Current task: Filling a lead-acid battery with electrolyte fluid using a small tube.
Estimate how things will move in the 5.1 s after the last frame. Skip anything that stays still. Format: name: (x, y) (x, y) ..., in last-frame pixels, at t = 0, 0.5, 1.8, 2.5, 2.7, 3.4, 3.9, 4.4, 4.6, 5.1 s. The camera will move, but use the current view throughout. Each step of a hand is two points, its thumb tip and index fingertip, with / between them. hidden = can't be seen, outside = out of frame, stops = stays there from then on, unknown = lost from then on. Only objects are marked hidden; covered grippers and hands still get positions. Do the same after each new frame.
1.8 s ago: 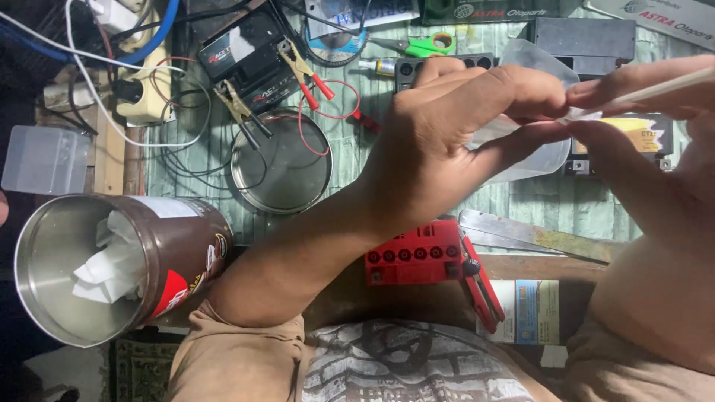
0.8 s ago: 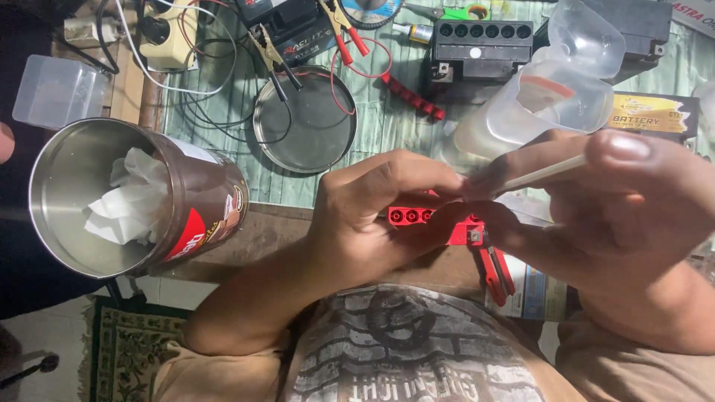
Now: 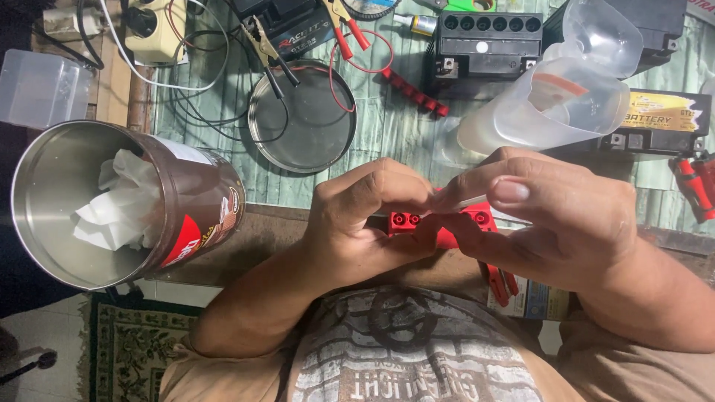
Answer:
thin clear syringe with white plunger: (449, 207) (440, 210) (430, 211) (438, 203) (435, 204) (436, 203) (436, 207) stops
left hand: (447, 239)/(425, 201) (439, 240)/(422, 203) (437, 237)/(420, 204) (426, 211)/(424, 184) (423, 198)/(434, 175) (427, 209)/(425, 156) (428, 223)/(439, 206) (430, 222)/(442, 203) (425, 220)/(438, 207) (427, 221)/(436, 212)
right hand: (453, 237)/(501, 187) (450, 238)/(474, 196) (448, 230)/(457, 193) (449, 208)/(476, 181) (454, 210)/(467, 183) (443, 223)/(466, 185) (451, 226)/(464, 193) (453, 221)/(460, 196) (452, 218)/(456, 195) (452, 217)/(455, 200)

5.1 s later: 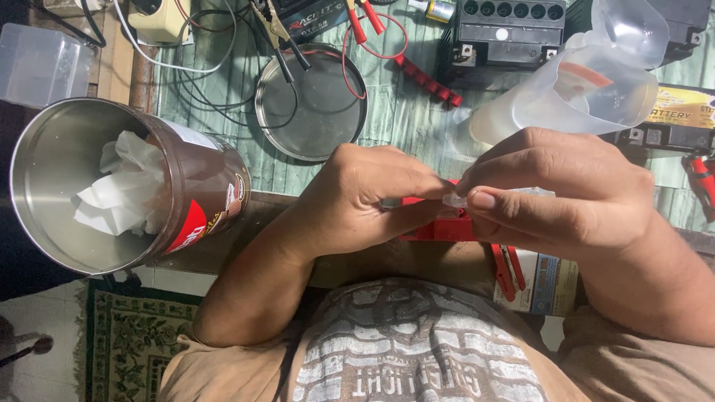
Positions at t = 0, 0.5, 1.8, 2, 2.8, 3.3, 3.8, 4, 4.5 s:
thin clear syringe with white plunger: (454, 201) (451, 201) (446, 202) (445, 202) (444, 203) (510, 169) (668, 60) (683, 29) (695, 13)
small red six-cell battery: (449, 217) (449, 217) (449, 217) (449, 217) (449, 217) (449, 217) (449, 217) (455, 212) (444, 186)
left hand: (447, 212)/(455, 203) (450, 215)/(463, 202) (443, 215)/(457, 200) (444, 216)/(452, 199) (448, 217)/(458, 203) (399, 144)/(437, 126) (457, 258)/(466, 156) (428, 245)/(455, 180) (414, 221)/(440, 160)
right hand: (473, 208)/(478, 190) (472, 216)/(475, 191) (460, 222)/(465, 201) (462, 220)/(471, 205) (456, 222)/(460, 206) (537, 140)/(577, 141) outside outside outside

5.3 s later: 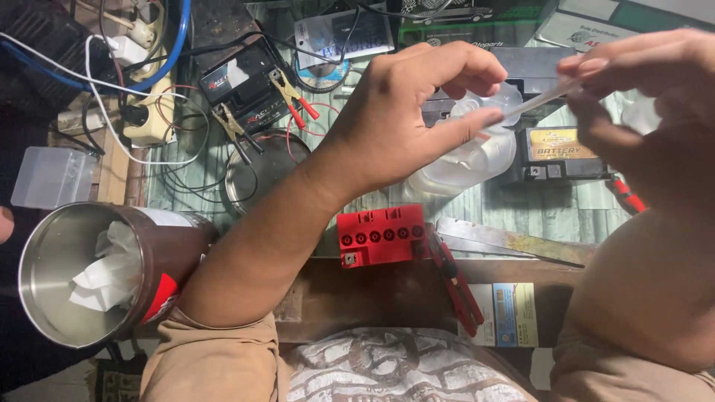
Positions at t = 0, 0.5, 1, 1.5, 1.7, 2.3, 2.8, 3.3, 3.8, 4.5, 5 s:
thin clear syringe with white plunger: (534, 103) (492, 91) (480, 105) (481, 110) (484, 104) (482, 105) (483, 106) (485, 107) (485, 109) stops
left hand: (495, 115)/(499, 84) (498, 117)/(491, 82) (493, 123)/(484, 80) (477, 124)/(477, 90) (485, 122)/(476, 92) (486, 123)/(475, 98) (486, 123)/(471, 101) (489, 130)/(472, 106) (488, 128)/(472, 110) stops
right hand: (570, 86)/(598, 84) (502, 99)/(498, 89) (484, 109)/(486, 105) (481, 107)/(497, 100) (478, 107)/(505, 99) (478, 105)/(508, 101) (484, 101)/(510, 99) (488, 102)/(509, 97) (491, 102)/(514, 91) (494, 99)/(519, 78) (498, 99)/(530, 75)

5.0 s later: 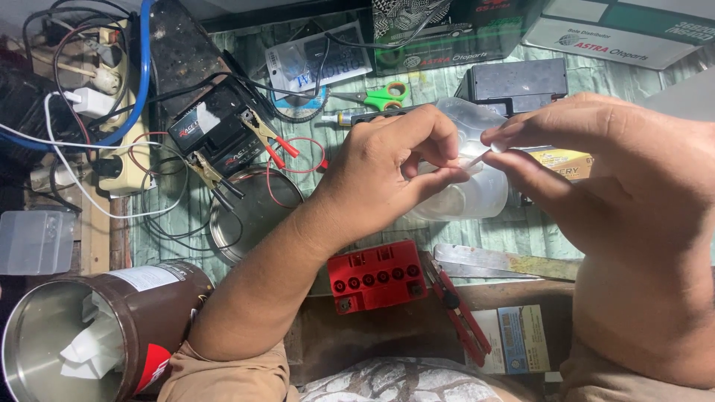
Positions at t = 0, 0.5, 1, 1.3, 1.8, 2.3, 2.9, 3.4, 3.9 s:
thin clear syringe with white plunger: (466, 164) (467, 166) (468, 167) (467, 168) (469, 169) (469, 169) (468, 170) (472, 172) (550, 297)
left hand: (471, 176)/(449, 161) (474, 180)/(451, 161) (474, 178)/(449, 162) (473, 177)/(449, 163) (470, 178)/(449, 164) (470, 178)/(448, 164) (465, 178)/(446, 162) (473, 181)/(454, 165) (509, 341)/(509, 337)
right hand: (478, 153)/(510, 129) (483, 153)/(515, 130) (488, 153)/(521, 126) (492, 152)/(526, 124) (499, 148)/(535, 127) (499, 153)/(546, 127) (509, 145)/(560, 133) (474, 194)/(518, 128) (562, 271)/(594, 257)

